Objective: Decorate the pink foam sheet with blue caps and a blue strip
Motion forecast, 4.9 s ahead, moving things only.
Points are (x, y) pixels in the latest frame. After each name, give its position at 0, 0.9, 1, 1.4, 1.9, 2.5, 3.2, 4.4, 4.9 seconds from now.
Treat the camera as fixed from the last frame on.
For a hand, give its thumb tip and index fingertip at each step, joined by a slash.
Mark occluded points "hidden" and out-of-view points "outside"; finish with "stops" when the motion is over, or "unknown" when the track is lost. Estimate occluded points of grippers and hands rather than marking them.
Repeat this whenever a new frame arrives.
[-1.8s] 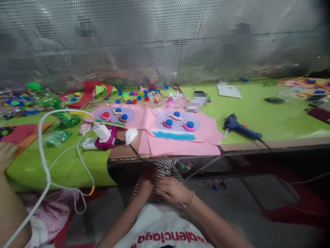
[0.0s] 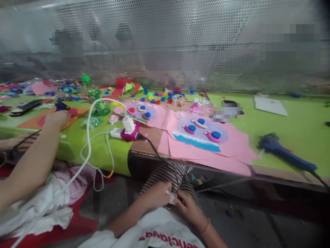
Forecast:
white lump of soft clay: (172, 198) (180, 199) (179, 199) (175, 202) (162, 162) (148, 119) stops
left hand: (168, 197)/(169, 195) (179, 196)/(175, 196) (179, 196)/(174, 195) (186, 211)/(177, 201) unknown
right hand: (173, 199)/(176, 205) (189, 187)/(193, 198) (200, 183)/(202, 196) (178, 197)/(177, 207) (188, 186)/(188, 195) (180, 190)/(178, 189) (194, 186)/(191, 189) (211, 134)/(207, 136) (216, 145)/(206, 143)

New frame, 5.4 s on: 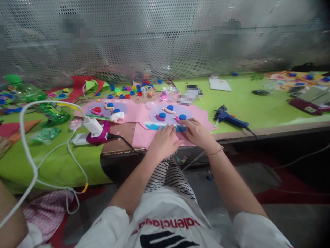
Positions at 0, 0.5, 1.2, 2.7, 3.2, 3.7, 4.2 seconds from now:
right hand: (187, 128)/(177, 122) (186, 130)/(178, 126) (189, 129)/(179, 124) (185, 134)/(175, 127) (182, 135)/(173, 127) (182, 133)/(173, 127) (182, 130)/(175, 124)

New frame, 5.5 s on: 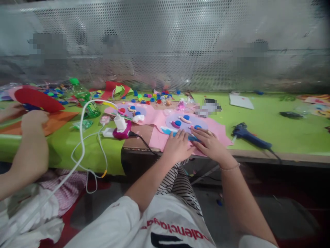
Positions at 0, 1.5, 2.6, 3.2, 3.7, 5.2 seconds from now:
white lump of soft clay: (139, 118) (153, 128) (169, 183) (170, 185) hidden (145, 129)
left hand: (194, 147)/(188, 132) (155, 128)/(153, 125) (178, 191)/(173, 181) (180, 193)/(173, 182) (151, 134)/(151, 126) (197, 150)/(195, 138)
right hand: (194, 142)/(188, 134) (193, 144)/(188, 133) (176, 180)/(173, 186) (203, 174)/(206, 188) (213, 140)/(211, 139) (206, 141)/(197, 137)

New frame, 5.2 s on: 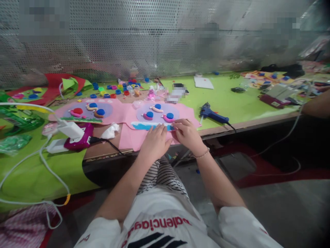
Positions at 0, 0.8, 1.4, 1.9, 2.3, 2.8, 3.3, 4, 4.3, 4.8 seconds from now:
left hand: (171, 139)/(168, 127) (171, 140)/(169, 129) (171, 139)/(170, 129) (171, 140)/(169, 131) (170, 141)/(167, 131) (170, 141)/(167, 133) (170, 142)/(167, 135) (169, 142)/(167, 137) (169, 142)/(166, 134) (169, 142)/(167, 138)
right hand: (178, 129)/(169, 126) (177, 129)/(166, 122) (172, 133)/(163, 124) (174, 133)/(165, 126) (171, 133)/(163, 123) (171, 133)/(162, 125) (166, 127)/(157, 121) (163, 129)/(154, 123) (170, 130)/(160, 126) (165, 131)/(155, 125)

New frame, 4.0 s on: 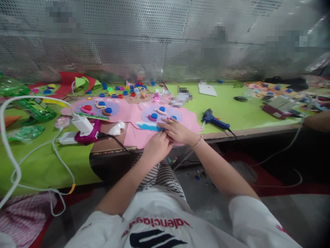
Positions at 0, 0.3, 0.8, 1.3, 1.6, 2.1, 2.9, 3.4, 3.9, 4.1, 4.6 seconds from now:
white lump of soft clay: (117, 128) (117, 128) (117, 128) (117, 128) (117, 128) (117, 128) (152, 156) (163, 170) (162, 170) (164, 168) (146, 151)
left hand: (172, 143)/(170, 138) (172, 143)/(169, 136) (172, 143)/(170, 139) (172, 142)/(169, 139) (172, 143)/(170, 136) (171, 143)/(168, 141) (140, 155)/(151, 146) (154, 173)/(163, 164) (157, 171)/(164, 166) (159, 169)/(164, 171) (142, 153)/(146, 150)
right hand: (167, 130)/(158, 125) (173, 132)/(164, 127) (168, 133)/(159, 126) (168, 133)/(160, 127) (172, 125)/(163, 118) (166, 130)/(157, 126) (166, 166)/(163, 169) (169, 167)/(171, 176) (166, 166)/(168, 176) (166, 164)/(169, 175) (178, 144)/(179, 153)

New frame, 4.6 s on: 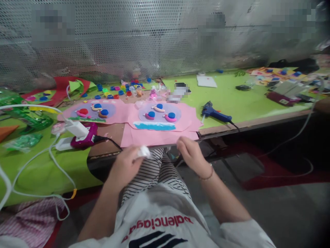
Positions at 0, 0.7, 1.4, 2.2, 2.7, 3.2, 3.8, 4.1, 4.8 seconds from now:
white lump of soft clay: (144, 152) (110, 121) (108, 125) stops
left hand: (139, 154)/(143, 151) (127, 131)/(125, 122) (164, 139)/(157, 125) (164, 140)/(158, 126) (164, 140)/(158, 126) (165, 141)/(154, 125) (161, 140)/(155, 132) (159, 142)/(154, 130) (159, 142)/(155, 132)
right hand: (175, 142)/(177, 151) (167, 126)/(155, 119) (165, 130)/(157, 124) (166, 132)/(157, 125) (169, 129)/(159, 125) (165, 127)/(156, 124) (159, 131)/(147, 123) (162, 127)/(152, 119) (154, 125)/(143, 119)

